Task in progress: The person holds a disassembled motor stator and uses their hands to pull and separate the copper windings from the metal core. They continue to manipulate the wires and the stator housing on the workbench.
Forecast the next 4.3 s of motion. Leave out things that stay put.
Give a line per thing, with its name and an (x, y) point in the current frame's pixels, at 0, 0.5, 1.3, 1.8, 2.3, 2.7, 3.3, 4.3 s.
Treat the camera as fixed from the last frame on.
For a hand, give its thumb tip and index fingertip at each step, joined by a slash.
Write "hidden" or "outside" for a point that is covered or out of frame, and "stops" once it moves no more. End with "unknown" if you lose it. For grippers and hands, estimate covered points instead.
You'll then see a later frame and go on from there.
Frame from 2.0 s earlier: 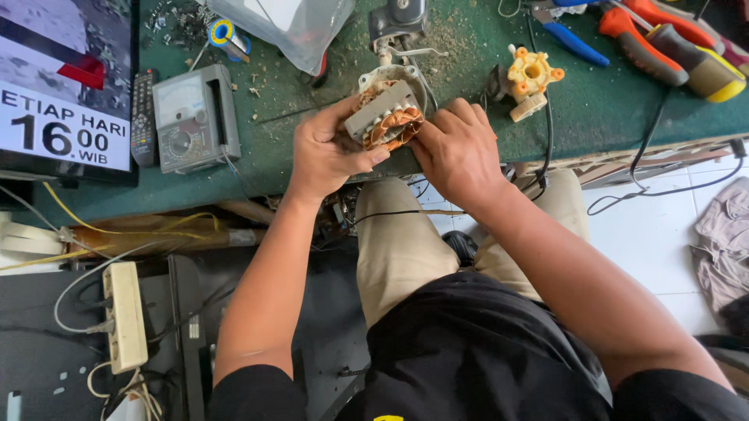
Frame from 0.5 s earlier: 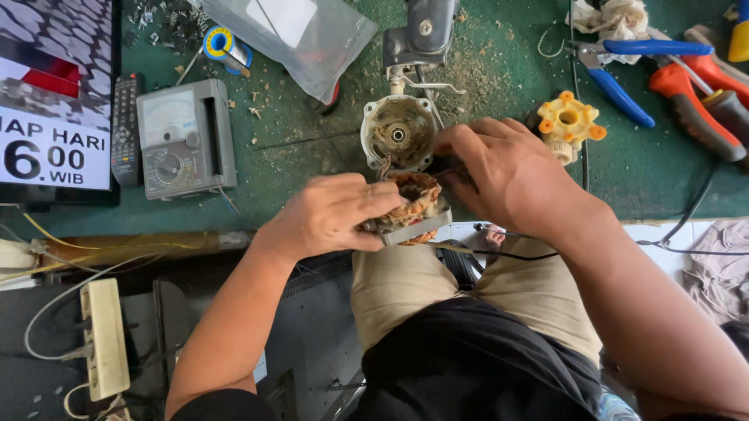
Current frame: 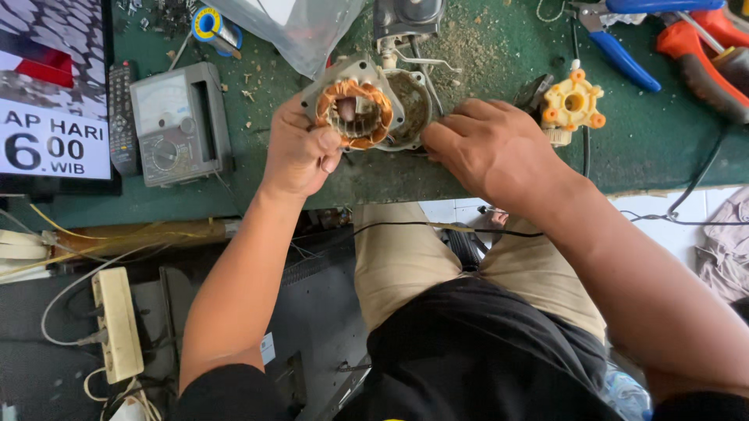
motor stator with copper windings: (353, 109) (350, 83) (354, 78) (353, 72) (365, 113) (400, 185) (408, 174) (422, 159)
left hand: (348, 135)/(346, 104) (332, 97)/(332, 108) (334, 92)/(336, 97) (335, 93)/(336, 89) (366, 147)/(349, 90) (385, 224)/(384, 165) (389, 222)/(397, 166) (412, 183)/(428, 165)
right hand: (432, 143)/(439, 142) (421, 159)/(421, 162) (401, 157)/(415, 170) (403, 162)/(409, 169) (396, 150)/(418, 174) (427, 157)/(437, 172) (442, 135)/(437, 146) (440, 160)/(452, 106)

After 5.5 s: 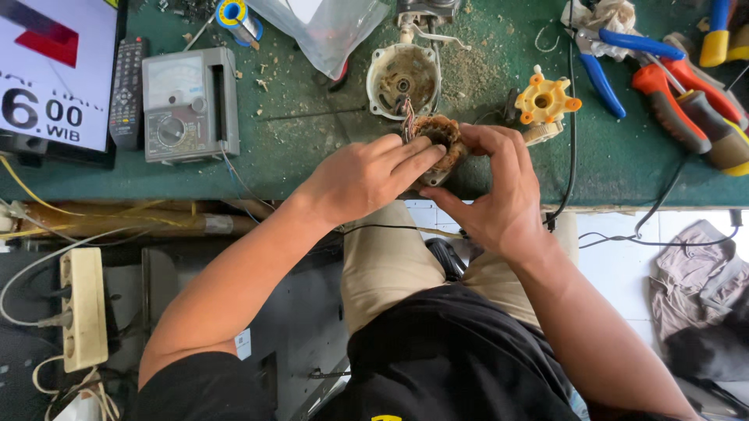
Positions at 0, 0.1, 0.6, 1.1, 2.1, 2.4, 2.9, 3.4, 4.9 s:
motor stator with copper windings: (434, 147) (434, 150) (434, 153) (431, 153) (419, 152) (417, 153) (417, 149) (421, 147) (435, 144)
left hand: (410, 159)/(439, 148) (410, 165)/(439, 149) (412, 175)/(435, 154) (417, 179)/(434, 152) (408, 118)/(416, 114) (405, 121)/(409, 118) (403, 120)/(407, 116) (400, 128)/(402, 124) (397, 121)/(410, 122)
right hand: (423, 189)/(466, 131) (422, 192)/(462, 134) (417, 208)/(454, 138) (412, 189)/(447, 143) (429, 162)/(434, 161) (432, 162)/(437, 162) (417, 166)/(426, 164) (412, 167)/(426, 165) (413, 182)/(430, 164)

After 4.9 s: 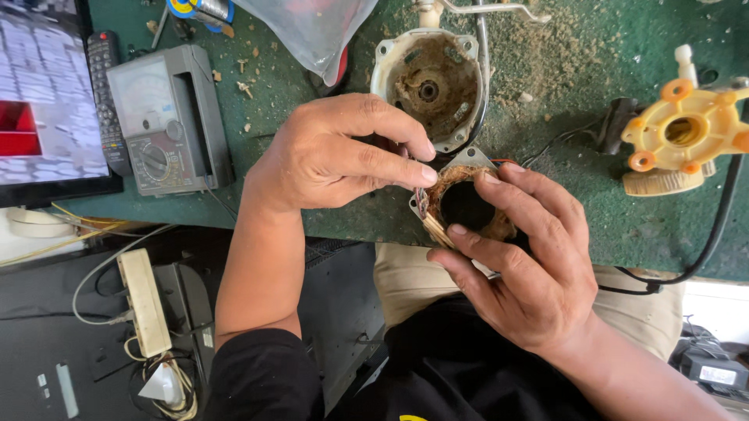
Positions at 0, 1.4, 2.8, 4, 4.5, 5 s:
motor stator with copper windings: (468, 207) (442, 213) (443, 216) (440, 221) (459, 216) (455, 218)
left hand: (408, 174)/(429, 177) (418, 200)/(413, 190) (415, 200)/(421, 197) (400, 148)/(409, 146) (419, 168)/(435, 131) (425, 191)/(428, 140)
right hand: (434, 256)/(460, 233) (424, 240)/(447, 240) (424, 238)/(447, 243) (425, 244)/(451, 250) (429, 242)/(456, 246) (425, 277)/(465, 223)

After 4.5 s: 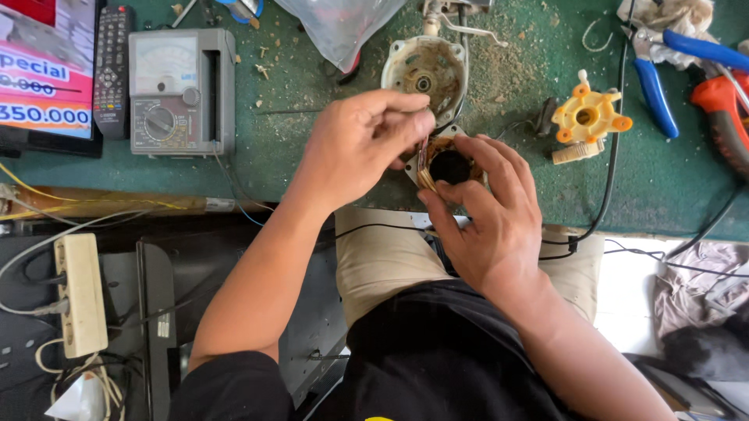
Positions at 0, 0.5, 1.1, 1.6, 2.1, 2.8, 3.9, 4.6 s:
left hand: (425, 123)/(433, 105) (424, 147)/(427, 111) (424, 146)/(424, 111) (422, 149)/(422, 111) (420, 149)/(421, 110) (417, 147)/(417, 113) (421, 150)/(425, 118) (429, 131)/(434, 116)
right hand: (425, 187)/(446, 191) (417, 223)/(452, 173) (426, 192)/(438, 181) (427, 196)/(437, 178) (429, 197)/(438, 181) (424, 195)/(442, 181) (427, 186)/(438, 188) (428, 189)/(437, 192)

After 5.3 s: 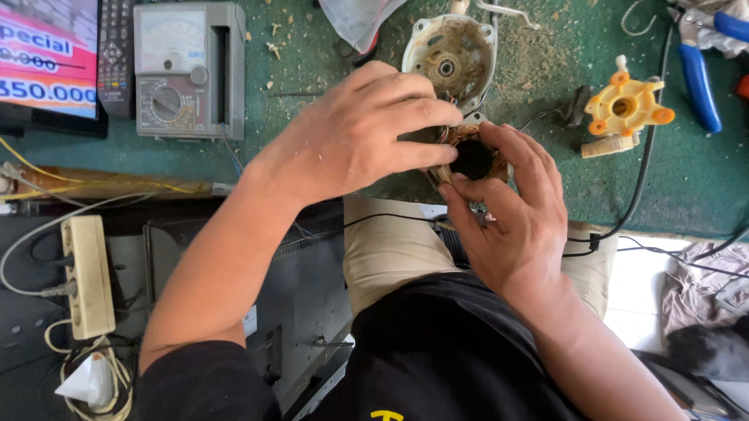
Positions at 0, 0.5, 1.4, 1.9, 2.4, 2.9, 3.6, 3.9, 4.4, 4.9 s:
motor stator with copper windings: (472, 158) (470, 158) (467, 160) (462, 161) (454, 164) (448, 162) (439, 171) (460, 157) (449, 170) (452, 164)
long black zip tie: (302, 95) (302, 95) (302, 95) (302, 95) hidden hidden hidden hidden hidden (318, 31)
left hand: (441, 138)/(459, 145) (451, 159)/(461, 152) (436, 177)/(447, 177) (432, 184)/(442, 179) (443, 184)/(444, 184) (438, 175)/(434, 180) (433, 182)/(426, 189) (436, 164)/(443, 166) (435, 180)/(443, 181) (434, 178)/(439, 176)
right hand: (449, 179)/(462, 184) (448, 180)/(463, 185) (434, 207)/(474, 175) (448, 188)/(462, 185) (497, 178)/(503, 172) (465, 180)/(468, 178) (427, 215)/(438, 198) (452, 108)/(455, 111) (358, 91)/(367, 72) (324, 57)/(336, 44)

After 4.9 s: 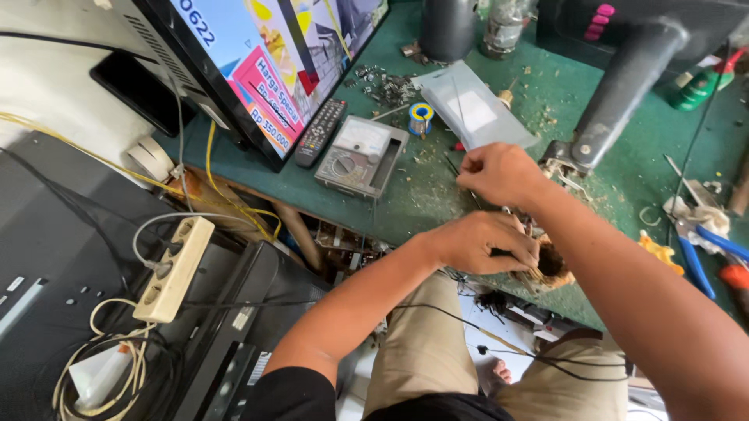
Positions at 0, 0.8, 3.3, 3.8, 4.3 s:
motor stator with copper windings: (547, 261) (550, 270) (532, 266) (547, 264) (559, 265)
long black zip tie: (453, 167) (590, 153) (511, 315) (513, 308) (526, 284)
left hand: (529, 269)/(534, 267) (528, 277)/(536, 271) (531, 267)/(515, 267) (530, 271)/(523, 268) (540, 271)/(533, 271)
right hand: (458, 180)/(463, 177) (584, 180)/(579, 173) (517, 303)/(514, 303) (514, 310)/(512, 308) (513, 304)/(510, 298)

